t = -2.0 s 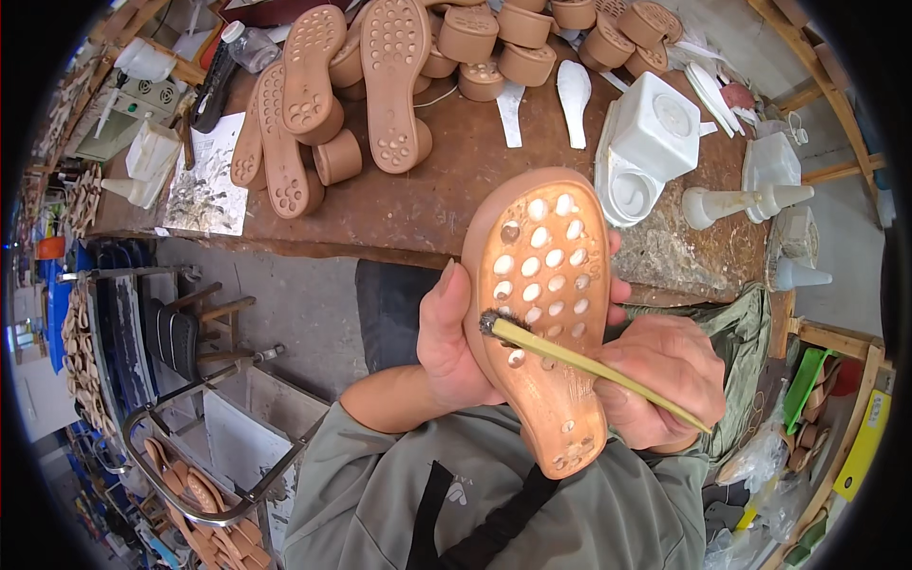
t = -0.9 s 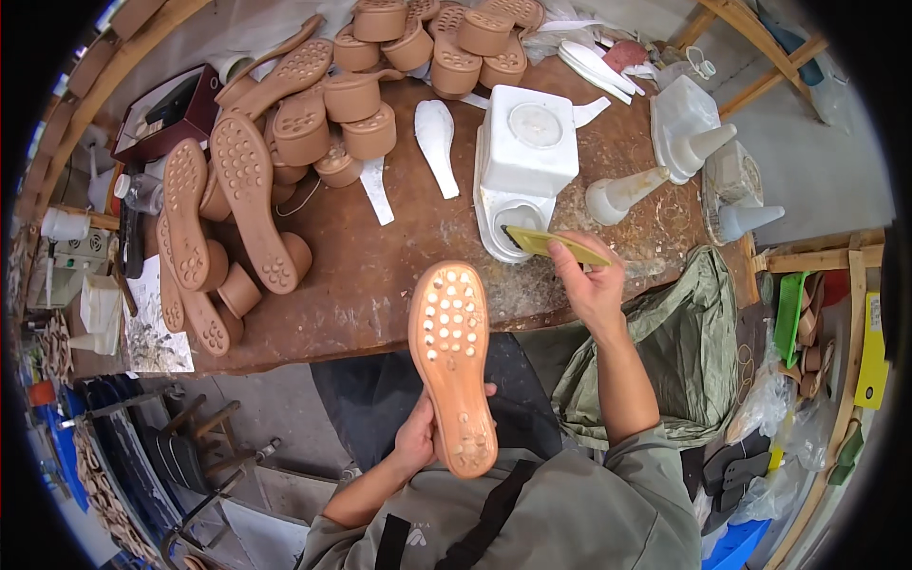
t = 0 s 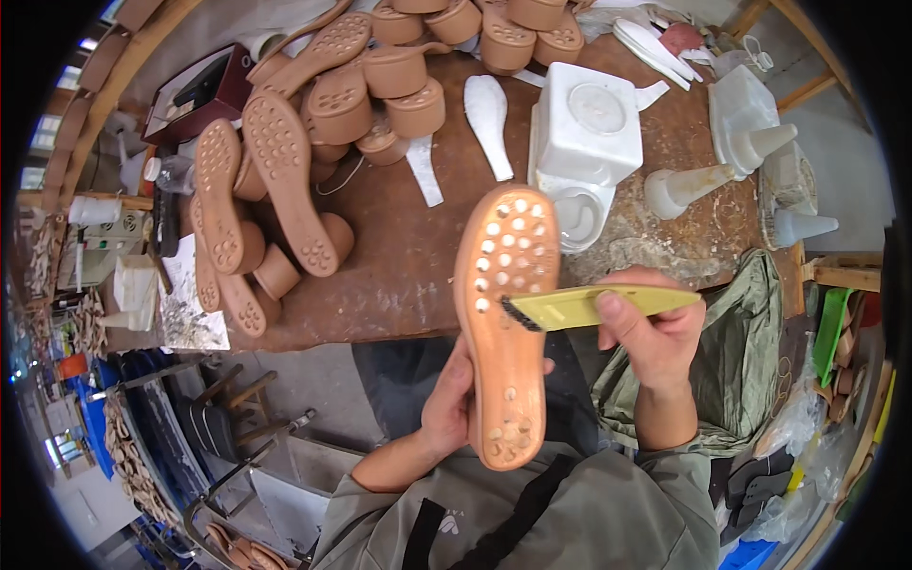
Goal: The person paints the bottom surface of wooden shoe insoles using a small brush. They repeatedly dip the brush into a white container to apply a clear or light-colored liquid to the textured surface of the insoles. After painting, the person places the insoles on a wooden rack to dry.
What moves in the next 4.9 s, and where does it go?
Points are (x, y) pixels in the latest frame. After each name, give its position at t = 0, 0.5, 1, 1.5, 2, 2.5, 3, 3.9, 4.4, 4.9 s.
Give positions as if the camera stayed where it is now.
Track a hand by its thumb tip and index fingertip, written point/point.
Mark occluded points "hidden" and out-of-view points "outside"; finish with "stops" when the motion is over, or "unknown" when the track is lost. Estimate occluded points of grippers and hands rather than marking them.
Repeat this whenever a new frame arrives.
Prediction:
yellow-handled brush: (598, 304) (577, 363) (548, 484) (523, 536) (510, 557) (506, 556) (509, 564) (589, 467) (612, 350) (603, 476)
tan heeled shoe sole: (506, 328) (509, 371) (480, 394) (442, 415) (456, 418) (477, 420) (503, 447) (501, 452) (481, 402) (458, 373)
left hand: (460, 357)/(504, 316) (444, 438)/(509, 362) (411, 472)/(484, 383) (384, 459)/(449, 379) (394, 428)/(464, 370) (420, 411)/(493, 378) (464, 419)/(529, 409) (467, 443)/(531, 406) (425, 474)/(474, 373) (419, 417)/(451, 329)
right hand: (602, 303)/(599, 286) (577, 368)/(585, 346) (549, 489)/(556, 472) (522, 540)/(529, 530) (516, 562)/(517, 554) (505, 552)/(496, 550) (516, 565)/(503, 560) (594, 480)/(580, 463) (623, 360)/(628, 335) (593, 455)/(586, 451)

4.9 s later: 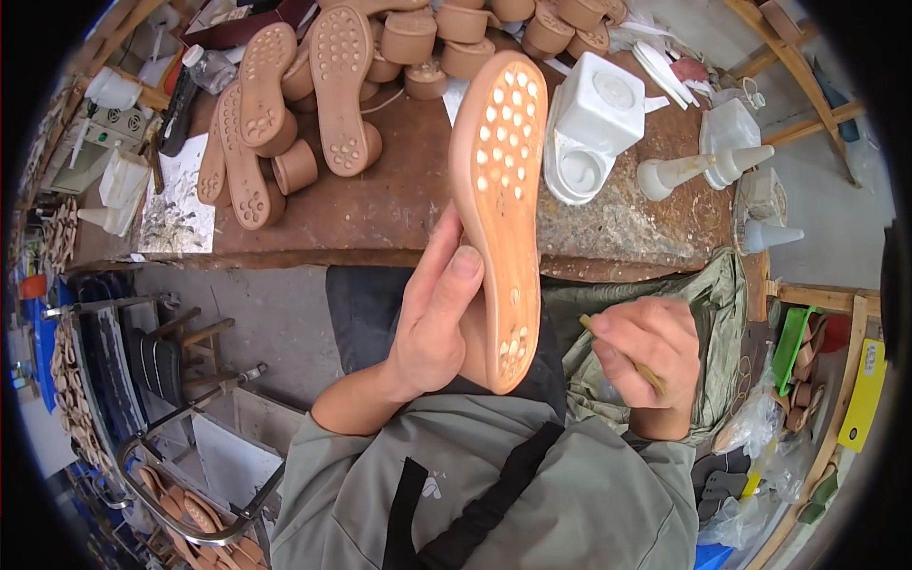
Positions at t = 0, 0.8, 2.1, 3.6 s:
yellow-handled brush: (624, 353) (595, 226) outside (789, 129)
tan heeled shoe sole: (503, 225) (473, 255) hidden hidden
left hand: (468, 250)/(494, 198) (416, 295)/(468, 251) unknown
right hand: (611, 336)/(611, 318) (581, 229)/(582, 202) unknown

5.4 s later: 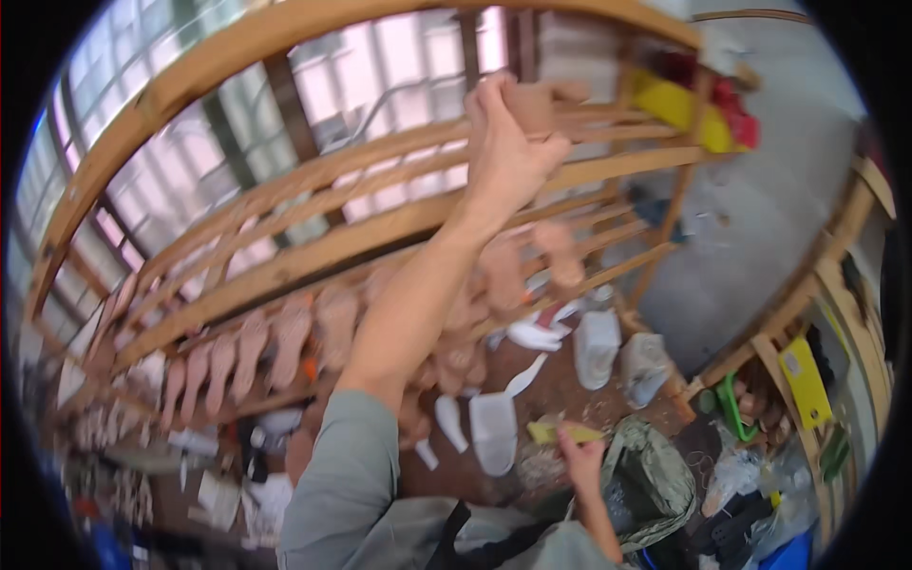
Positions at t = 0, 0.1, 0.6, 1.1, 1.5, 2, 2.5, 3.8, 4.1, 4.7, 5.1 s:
yellow-handled brush: (564, 433) (560, 430) (455, 469) (456, 513) (469, 535) (506, 510) (515, 464) (492, 486) (497, 504) (500, 526) (493, 541)
tan heeled shoe sole: (534, 97) (397, 184) (273, 489) (321, 506) (417, 517) (438, 518) (452, 506) (465, 518) (466, 526) stops
tan heeled shoe sole: (539, 125) (439, 237) (293, 498) (300, 490) stops
left hand: (546, 142)/(497, 84) (408, 285)/(320, 177) (305, 517)/(271, 517) (363, 525)/(338, 537) (452, 561)/(407, 558) (413, 542)/(418, 491) (474, 536)/(431, 510) (430, 535)/(467, 524) (425, 546)/(469, 530) (425, 558)/(470, 540) (425, 558)/(467, 540)
right hand: (558, 431)/(555, 428) (560, 429)/(558, 424) (453, 470)/(450, 464) (443, 507)/(437, 500) (456, 552)/(449, 541) (495, 523)/(491, 514) (513, 466)/(512, 462) (490, 488)/(489, 482) (495, 506)/(494, 499) (498, 527)/(498, 520) (490, 546)/(491, 537)

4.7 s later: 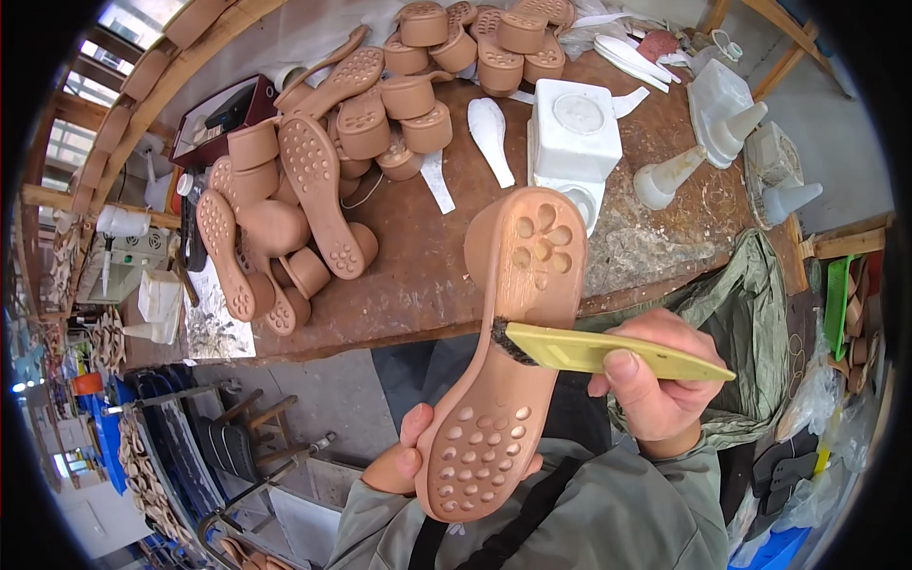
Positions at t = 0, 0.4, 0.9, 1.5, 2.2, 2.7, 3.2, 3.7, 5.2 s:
yellow-handled brush: (610, 353) (574, 398) (546, 429) (568, 375) (606, 225) (610, 226) (538, 327) (499, 471) (547, 505)
tan heeled shoe sole: (510, 356) (502, 349) (507, 338) (513, 322) (470, 256) (470, 248) (491, 277) (463, 343) (523, 437)
left hand: (382, 415)/(506, 380) (383, 415)/(503, 380) (381, 404)/(469, 347) (409, 341)/(515, 318) (501, 326)/(409, 276) (510, 314)/(418, 282) (379, 386)/(435, 303) (504, 439)/(376, 411) (517, 510)/(484, 410)
right hand: (601, 355)/(609, 334) (561, 409)/(575, 384) (537, 437)/(548, 411) (565, 383)/(565, 356) (600, 225)/(600, 216) (609, 222)/(606, 221) (530, 333)/(533, 307) (494, 474)/(493, 455) (555, 502)/(540, 503)

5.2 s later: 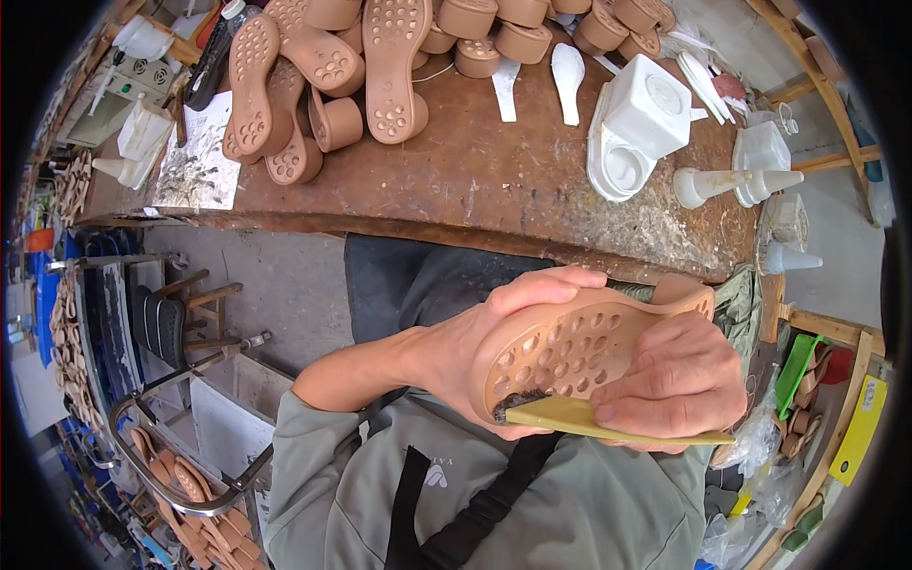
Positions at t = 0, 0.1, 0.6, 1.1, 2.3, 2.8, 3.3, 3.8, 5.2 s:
yellow-handled brush: (610, 420) (614, 418) (670, 258) (616, 248) (631, 255) (661, 199) (646, 195) (648, 202) (602, 404)
tan heeled shoe sole: (587, 339) (589, 339) (524, 243) (537, 271) (540, 291) (535, 273) (539, 229) (583, 223) (551, 245)
left hand: (536, 437)/(572, 290) (538, 435)/(575, 291) (455, 267)/(530, 155) (438, 199)/(567, 164) (449, 206)/(570, 191) (502, 280)/(546, 280) (507, 224)/(540, 225) (543, 219)/(576, 219) (488, 243)/(554, 218)
right hand: (614, 419)/(609, 415) (620, 412)/(612, 412) (678, 261)/(675, 243) (600, 254)/(622, 223) (626, 270)/(637, 241) (659, 197)/(658, 192) (645, 191)/(641, 188) (645, 201)/(644, 191) (590, 411)/(612, 390)

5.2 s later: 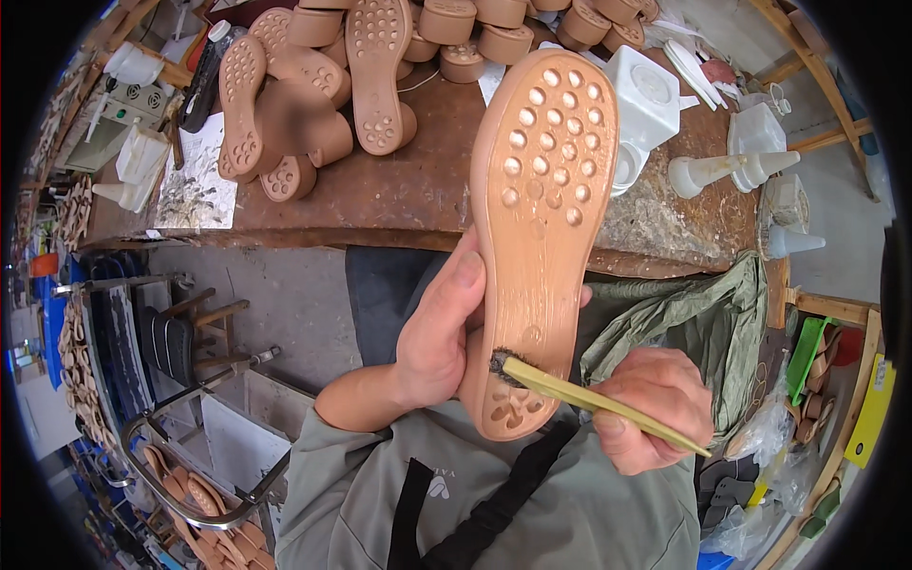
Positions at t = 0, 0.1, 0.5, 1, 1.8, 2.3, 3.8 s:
yellow-handled brush: (598, 403) (591, 417) (578, 439) (579, 437) (581, 433) (603, 423) (675, 219)
tan heeled shoe sole: (537, 245) (531, 242) (541, 259) (544, 262) (563, 334) (558, 350) (520, 205)
left hand: (471, 247)/(541, 217) (459, 237)/(534, 215) (478, 224)/(550, 219) (491, 225)/(564, 229) (554, 276)/(595, 295) (571, 287)/(606, 308) (431, 202)/(500, 189)
right hand: (587, 411)/(608, 388) (578, 422)/(598, 402) (578, 440)/(589, 419) (570, 438)/(574, 417) (582, 422)/(570, 420) (602, 408)/(588, 407) (680, 218)/(672, 205)

